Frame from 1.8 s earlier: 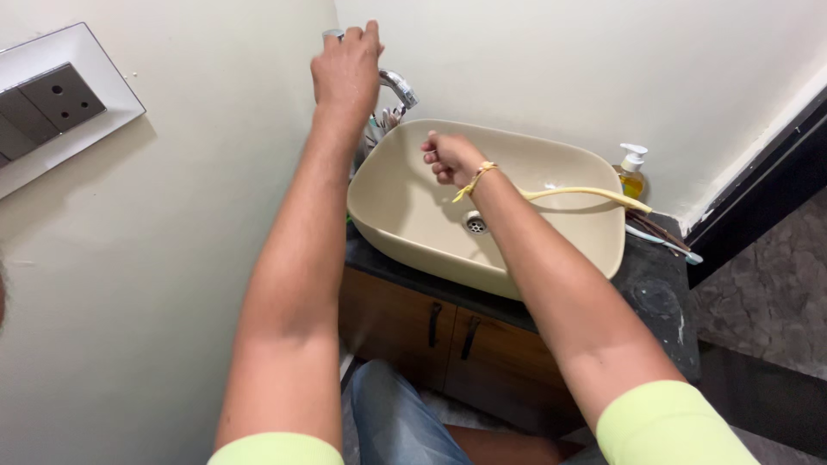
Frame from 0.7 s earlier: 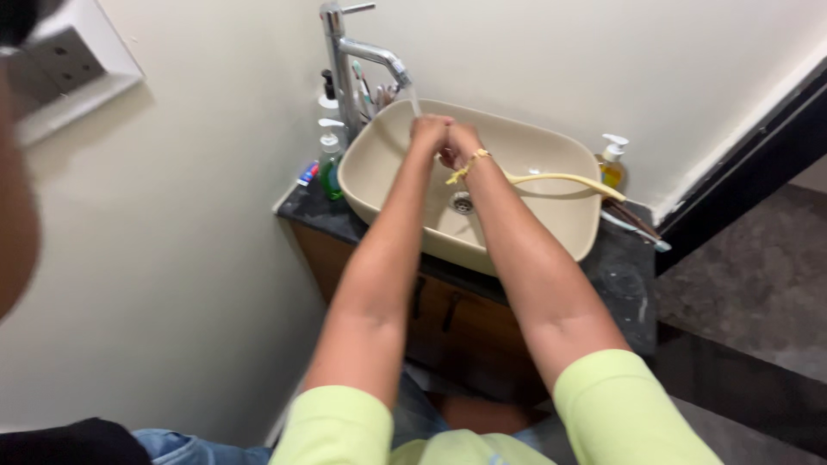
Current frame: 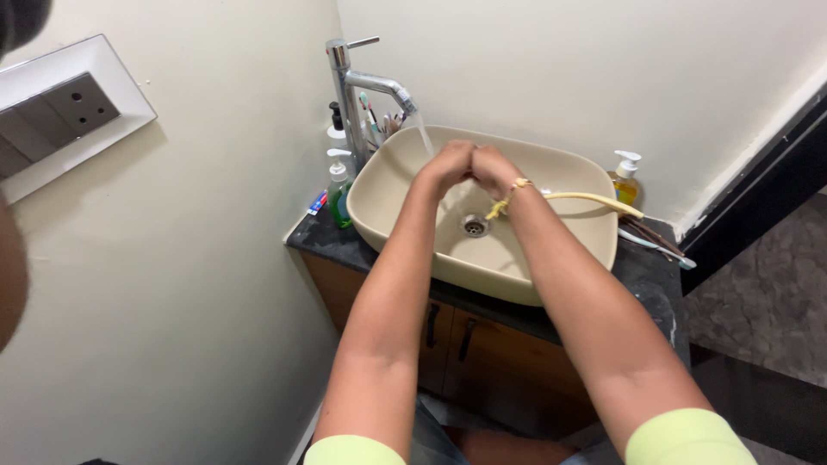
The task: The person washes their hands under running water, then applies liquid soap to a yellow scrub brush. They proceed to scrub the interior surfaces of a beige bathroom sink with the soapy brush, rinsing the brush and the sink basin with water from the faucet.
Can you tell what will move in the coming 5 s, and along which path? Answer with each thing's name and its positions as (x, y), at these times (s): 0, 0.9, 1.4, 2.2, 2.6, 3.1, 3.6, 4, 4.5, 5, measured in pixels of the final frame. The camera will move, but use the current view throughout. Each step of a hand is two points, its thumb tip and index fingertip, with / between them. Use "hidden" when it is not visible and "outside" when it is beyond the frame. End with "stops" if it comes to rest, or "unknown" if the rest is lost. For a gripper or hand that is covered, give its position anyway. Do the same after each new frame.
left hand: (472, 145)/(484, 153) (457, 163)/(450, 163) (433, 144)/(439, 162) (456, 184)/(463, 187) (421, 154)/(426, 156) (441, 155)/(454, 163) (433, 176)/(438, 186) (428, 189)/(425, 194) (439, 183)/(434, 188) (384, 158)/(396, 146)
right hand: (463, 154)/(453, 158) (453, 179)/(443, 181) (441, 152)/(434, 174) (525, 195)/(543, 209) (425, 147)/(424, 155) (530, 144)/(522, 156) (507, 145)/(504, 154) (499, 155)/(499, 166) (472, 164)/(471, 181) (399, 174)/(392, 190)

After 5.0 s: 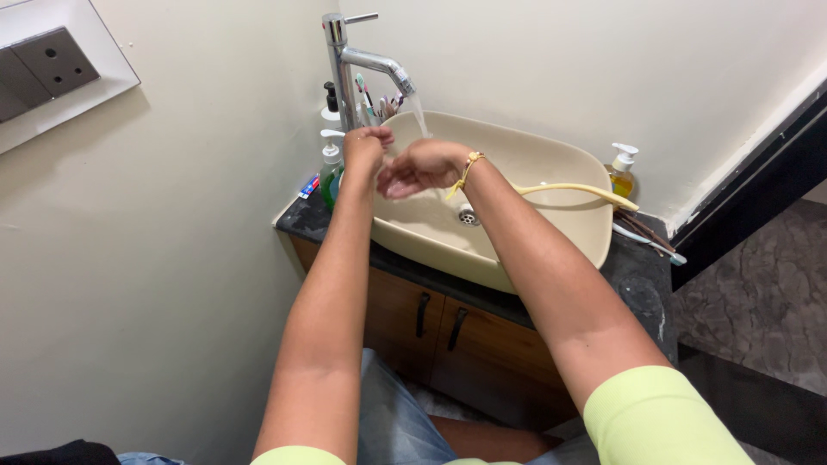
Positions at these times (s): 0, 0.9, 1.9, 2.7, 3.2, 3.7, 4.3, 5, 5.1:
left hand: (376, 145)/(389, 134) (420, 142)/(421, 142) (439, 156)/(447, 159) (486, 196)/(496, 212) (423, 155)/(423, 154) (445, 179)/(470, 173) (394, 54)/(381, 24) (384, 44)/outside (366, 62)/(328, 13)
right hand: (392, 161)/(385, 178) (445, 141)/(443, 152) (488, 143)/(483, 151) (501, 209)/(514, 226) (428, 144)/(428, 166) (505, 158)/(505, 177) (411, 162)/(406, 156) (435, 160)/(420, 158) (445, 164)/(423, 160)

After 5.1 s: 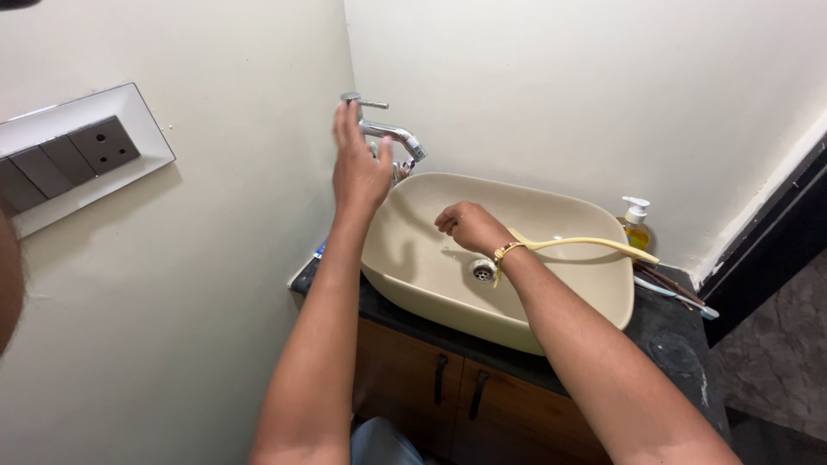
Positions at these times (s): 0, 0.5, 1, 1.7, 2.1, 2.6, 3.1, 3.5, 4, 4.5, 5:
green liquid soap pump bottle: (347, 237) (345, 235) (324, 213) (440, 215) (470, 216) (471, 216) (468, 213) (462, 213) (462, 213) (463, 209) (421, 238)
left hand: (383, 141)/(350, 105) (348, 205)/(343, 199) (328, 184)/(330, 183) (470, 170)/(456, 160) (474, 161)/(457, 154) (491, 202)/(475, 139) (493, 202)/(470, 140) (486, 201)/(471, 139) (482, 200)/(484, 152) (483, 199)/(476, 149) (442, 218)/(425, 174)
right hand: (458, 225)/(437, 222) (448, 228)/(447, 233) (457, 223)/(462, 223) (507, 192)/(496, 190) (460, 248)/(461, 208) (464, 242)/(460, 226) (469, 243)/(468, 230) (461, 243)/(460, 228) (459, 230)/(456, 225) (465, 230)/(456, 220) (429, 252)/(418, 242)

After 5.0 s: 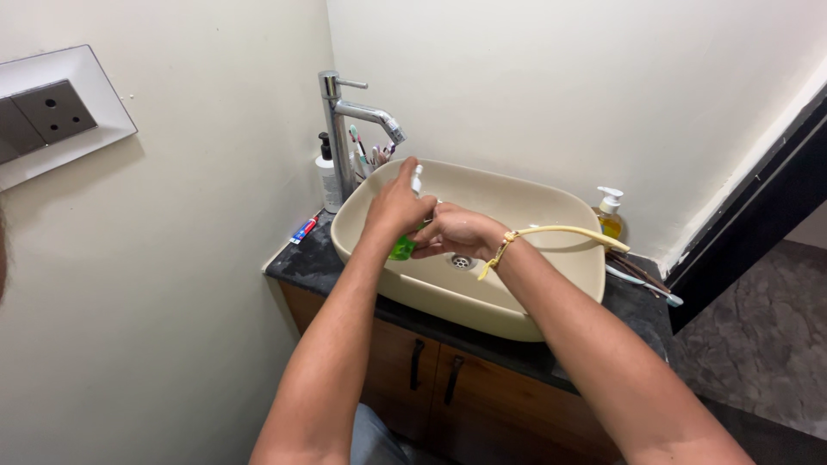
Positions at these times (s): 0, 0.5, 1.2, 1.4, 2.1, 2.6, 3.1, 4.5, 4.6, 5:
green liquid soap pump bottle: (407, 220) (398, 214) (507, 231) (539, 224) (551, 182) (521, 178) (454, 189) (426, 191) (428, 190) (383, 177)
left hand: (427, 202)/(410, 156) (427, 197)/(413, 150) (545, 219)/(554, 165) (578, 214)/(589, 164) (585, 170)/(591, 135) (550, 165)/(552, 127) (478, 172)/(468, 130) (447, 169)/(418, 137) (443, 167)/(424, 149) (391, 150)/(375, 138)
right hand: (413, 236)/(402, 226) (403, 234)/(401, 225) (510, 246)/(508, 244) (544, 238)/(540, 233) (556, 187)/(551, 192) (524, 190)/(520, 189) (461, 199)/(454, 192) (430, 221)/(434, 194) (432, 218)/(433, 190) (426, 220)/(423, 194)

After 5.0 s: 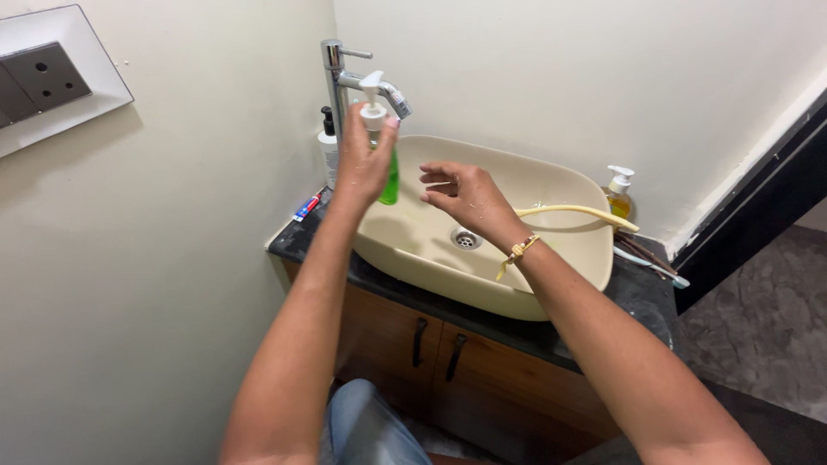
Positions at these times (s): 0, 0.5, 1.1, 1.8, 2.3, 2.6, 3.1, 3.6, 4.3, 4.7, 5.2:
green liquid soap pump bottle: (382, 149) (307, 152) (324, 196) stops
yellow long-handled scrub brush: (562, 207) (562, 207) (562, 207) (562, 207) (562, 207) (564, 199) (590, 205) (562, 207) (554, 205) (543, 222) (531, 228)
left hand: (391, 121)/(374, 108) (311, 125)/(304, 116) (331, 176)/(324, 168) (308, 160)/(288, 129) (509, 167)/(510, 155) (509, 199)/(519, 187) (519, 215)/(541, 194) (512, 215)/(530, 201) (485, 192)/(482, 180) (457, 182)/(444, 180) (458, 190)/(446, 186)
right hand: (426, 196)/(424, 169) (454, 198)/(456, 189) (470, 215)/(472, 205) (470, 218)/(474, 207) (524, 188)/(528, 175) (576, 209)/(569, 201) (593, 206)/(593, 205) (573, 214)/(569, 218) (562, 212)/(555, 215) (550, 227)/(548, 227) (550, 231)/(545, 241)

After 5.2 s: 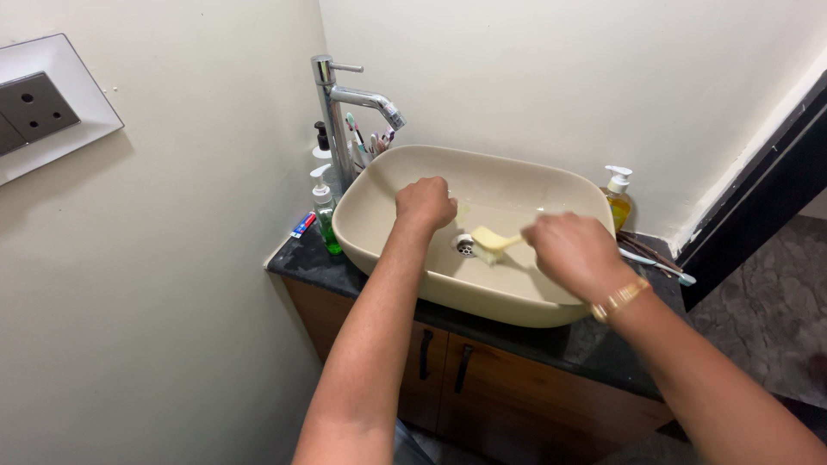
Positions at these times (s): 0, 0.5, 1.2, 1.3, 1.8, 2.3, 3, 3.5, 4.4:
yellow long-handled scrub brush: (527, 238) (564, 256) (525, 208) (535, 229) (597, 228) (566, 215) (593, 192) (580, 226) (572, 264)
left hand: (453, 202)/(441, 199) (454, 201)/(454, 181) (459, 202)/(452, 180) (456, 201)/(449, 179) (457, 200)/(447, 181) stops
right hand: (547, 238)/(543, 248) (586, 273)/(573, 259) (543, 215)/(529, 211) (556, 235)/(543, 231) (609, 248)/(600, 234) (591, 216)/(564, 213) (605, 205)/(590, 198) (608, 234)/(592, 235) (600, 271)/(582, 262)

